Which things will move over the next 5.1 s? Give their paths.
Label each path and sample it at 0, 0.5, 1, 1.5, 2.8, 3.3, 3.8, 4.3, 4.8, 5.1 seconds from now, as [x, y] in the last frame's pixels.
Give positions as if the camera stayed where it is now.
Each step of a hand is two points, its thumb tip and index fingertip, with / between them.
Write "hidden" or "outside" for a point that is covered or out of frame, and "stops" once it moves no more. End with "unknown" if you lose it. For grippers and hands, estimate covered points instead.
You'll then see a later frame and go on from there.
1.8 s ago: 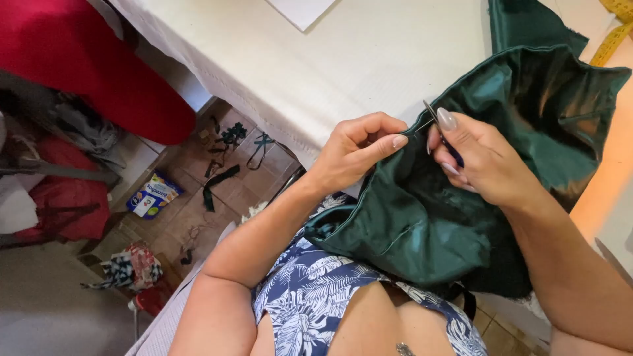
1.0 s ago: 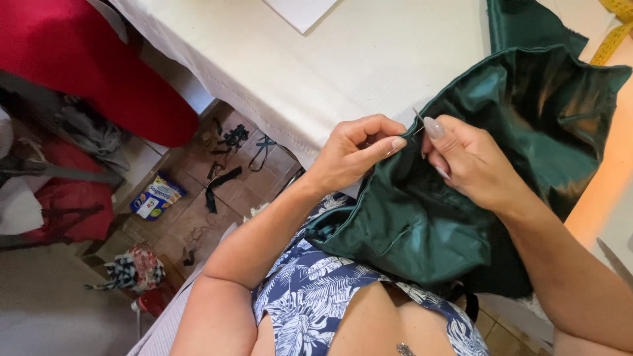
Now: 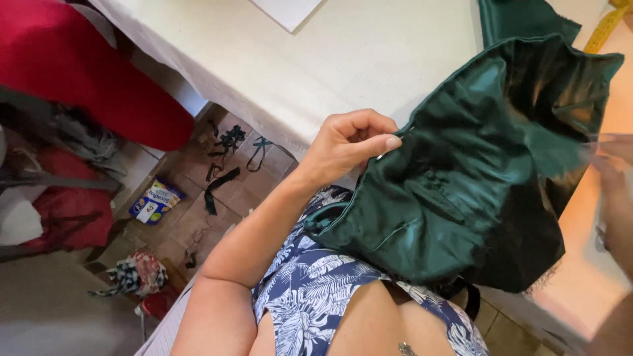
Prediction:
dark green satin garment: [470, 178] [464, 185] [466, 150] [461, 162] [465, 159] [443, 181] stops
blue-handled thread snips: [500, 173] [580, 215] stops
sewing needle with thread: [382, 154] hidden hidden hidden hidden [409, 129] [401, 118] [397, 121] stops
left hand: [395, 142]/[394, 140] [394, 143]/[396, 140] [389, 126]/[385, 129] [375, 130]/[381, 124] [394, 111]/[367, 127] [378, 131]/[379, 122] stops
right hand: [597, 154]/[597, 146] [401, 163]/[394, 156] [371, 225]/[361, 213] [355, 268]/[351, 257] [347, 238]/[329, 230] [461, 121]/[426, 121] [446, 108]/[420, 113] [443, 111]/[415, 117] stops

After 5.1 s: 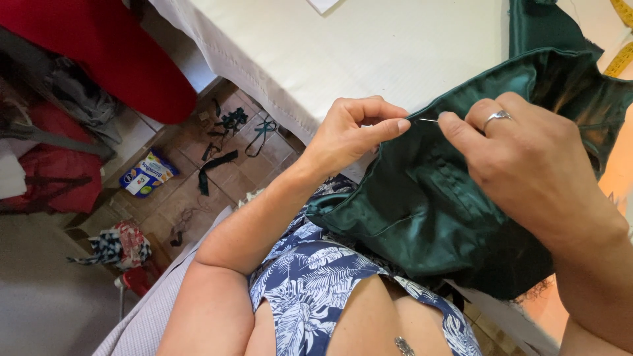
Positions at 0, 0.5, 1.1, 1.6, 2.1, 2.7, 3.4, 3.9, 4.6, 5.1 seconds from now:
dark green satin garment: [463, 188] [461, 189] [469, 187] [468, 184] [471, 190] [475, 193] [470, 190] [462, 194] [482, 199] [481, 207]
sewing needle with thread: [429, 121] [426, 120] [424, 120] [426, 125] [433, 129] [427, 134] [414, 137] [417, 136] [423, 133] hidden
left hand: [408, 124]/[408, 123] [407, 126]/[408, 124] [406, 124]/[409, 124] [408, 126]/[417, 129] [416, 132]/[419, 134] [416, 138]/[420, 136] [418, 129]/[415, 132] [418, 131]/[421, 131] [418, 125]/[418, 125] [414, 122]/[415, 124]
right hand: [481, 116]/[450, 120] [471, 115]/[447, 116] [457, 117]/[435, 112] [443, 124]/[432, 123] [461, 127]/[447, 124] [477, 118]/[448, 119] [444, 135]/[458, 92] [429, 140]/[431, 128] [416, 159]/[408, 154] [416, 148]/[411, 151]

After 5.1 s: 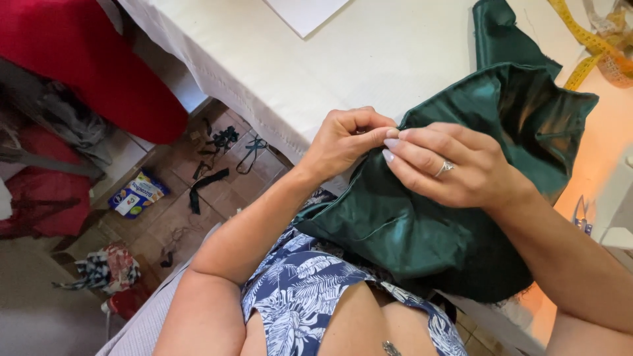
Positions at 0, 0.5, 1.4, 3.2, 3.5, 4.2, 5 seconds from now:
dark green satin garment: [460, 210] [472, 170] [480, 164] outside outside [470, 124] [478, 119]
sewing needle with thread: hidden hidden [337, 236] hidden hidden [493, 179] [478, 192]
left hand: [393, 132]/[395, 135] [391, 125]/[390, 127] [424, 129]/[388, 133] unknown
right hand: [394, 155]/[390, 158] [377, 196]/[362, 185] [353, 229]/[341, 222] outside outside [518, 189]/[544, 187] [499, 168]/[487, 178]

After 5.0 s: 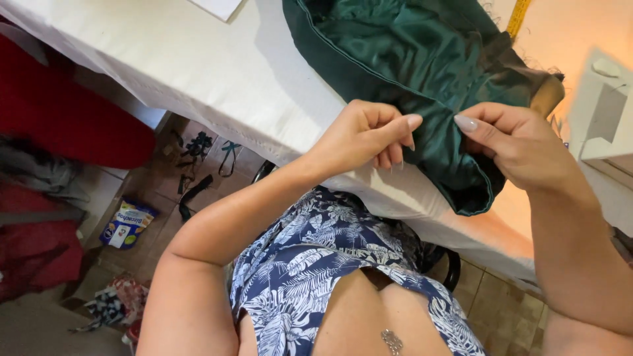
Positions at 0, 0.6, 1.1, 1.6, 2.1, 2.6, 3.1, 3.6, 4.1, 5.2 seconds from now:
dark green satin garment: [430, 74] [452, 77] [472, 97] [466, 110] [448, 105] [443, 107] [442, 106] stops
sewing needle with thread: [442, 155] [433, 168] [430, 162] [424, 166] [387, 167] [392, 159] [391, 164] [392, 162] [393, 161] [386, 156]
left hand: [419, 119]/[410, 149] [416, 133]/[421, 126] [393, 128]/[380, 128] [393, 137]/[391, 143] [388, 134]/[381, 137] [384, 129]/[385, 126] [385, 128]/[385, 125] [384, 128]/[386, 125] [385, 130]/[386, 125] [382, 129]/[381, 124]
right hand: [463, 120]/[454, 133] [447, 174]/[444, 172] [425, 170]/[422, 168] [434, 179]/[427, 171] [400, 177]/[400, 177] [390, 173]/[390, 174] [392, 181]/[392, 185] [395, 179]/[392, 180] [397, 179]/[391, 179] [386, 170]/[383, 171]

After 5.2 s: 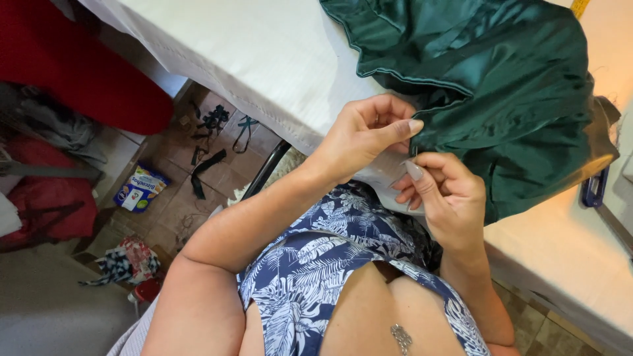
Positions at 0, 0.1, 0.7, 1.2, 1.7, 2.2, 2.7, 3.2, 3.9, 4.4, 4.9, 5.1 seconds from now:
dark green satin garment: [485, 99] [484, 98] [483, 97] [481, 98] [485, 100] [485, 99] [497, 88] [501, 92] stops
sewing needle with thread: [416, 152] [416, 152] [416, 152] [415, 152] [412, 150] hidden hidden hidden hidden hidden [433, 153] [431, 157]
left hand: [416, 123]/[416, 117] [416, 123]/[415, 117] [418, 122]/[416, 114] [417, 120]/[415, 116] [409, 121]/[410, 118] [417, 127]/[414, 121] [435, 128]/[433, 118] [436, 140]/[441, 128] [431, 148]/[433, 133] [431, 148]/[441, 135] [427, 148]/[438, 139] [425, 146]/[432, 137]
right hand: [414, 167]/[410, 167] [414, 167]/[410, 167] [413, 166]/[409, 168] [412, 165]/[408, 168] [413, 158]/[407, 161] [415, 156]/[408, 161] [429, 153]/[425, 153] [423, 156]/[424, 155] [424, 159]/[425, 160] [427, 164]/[451, 169] [460, 139]/[444, 128] [450, 146]/[440, 127]

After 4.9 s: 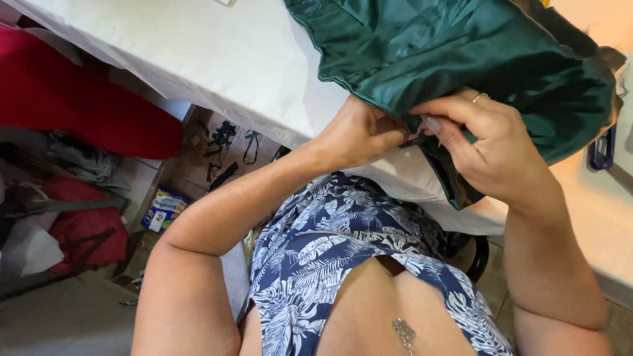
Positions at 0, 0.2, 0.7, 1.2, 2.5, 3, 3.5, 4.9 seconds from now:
dark green satin garment: [470, 69] [468, 68] [468, 69] [468, 75] [463, 63] [463, 53] stops
sewing needle with thread: [413, 138] [413, 143] [407, 144] hidden hidden hidden [567, 87] [530, 92]
left hand: [407, 134]/[417, 123] [405, 132]/[411, 122] [396, 135]/[392, 132] [395, 136]/[387, 127] [409, 124]/[403, 122] [420, 124]/[407, 118] [425, 144]/[406, 123] [471, 154]/[498, 82]
right hand: [433, 120]/[415, 112] [427, 128]/[414, 111] [416, 154]/[424, 129] [409, 147]/[412, 139] [410, 145]/[407, 146] [420, 115]/[432, 106] [522, 102]/[534, 95] [486, 136]/[509, 105]

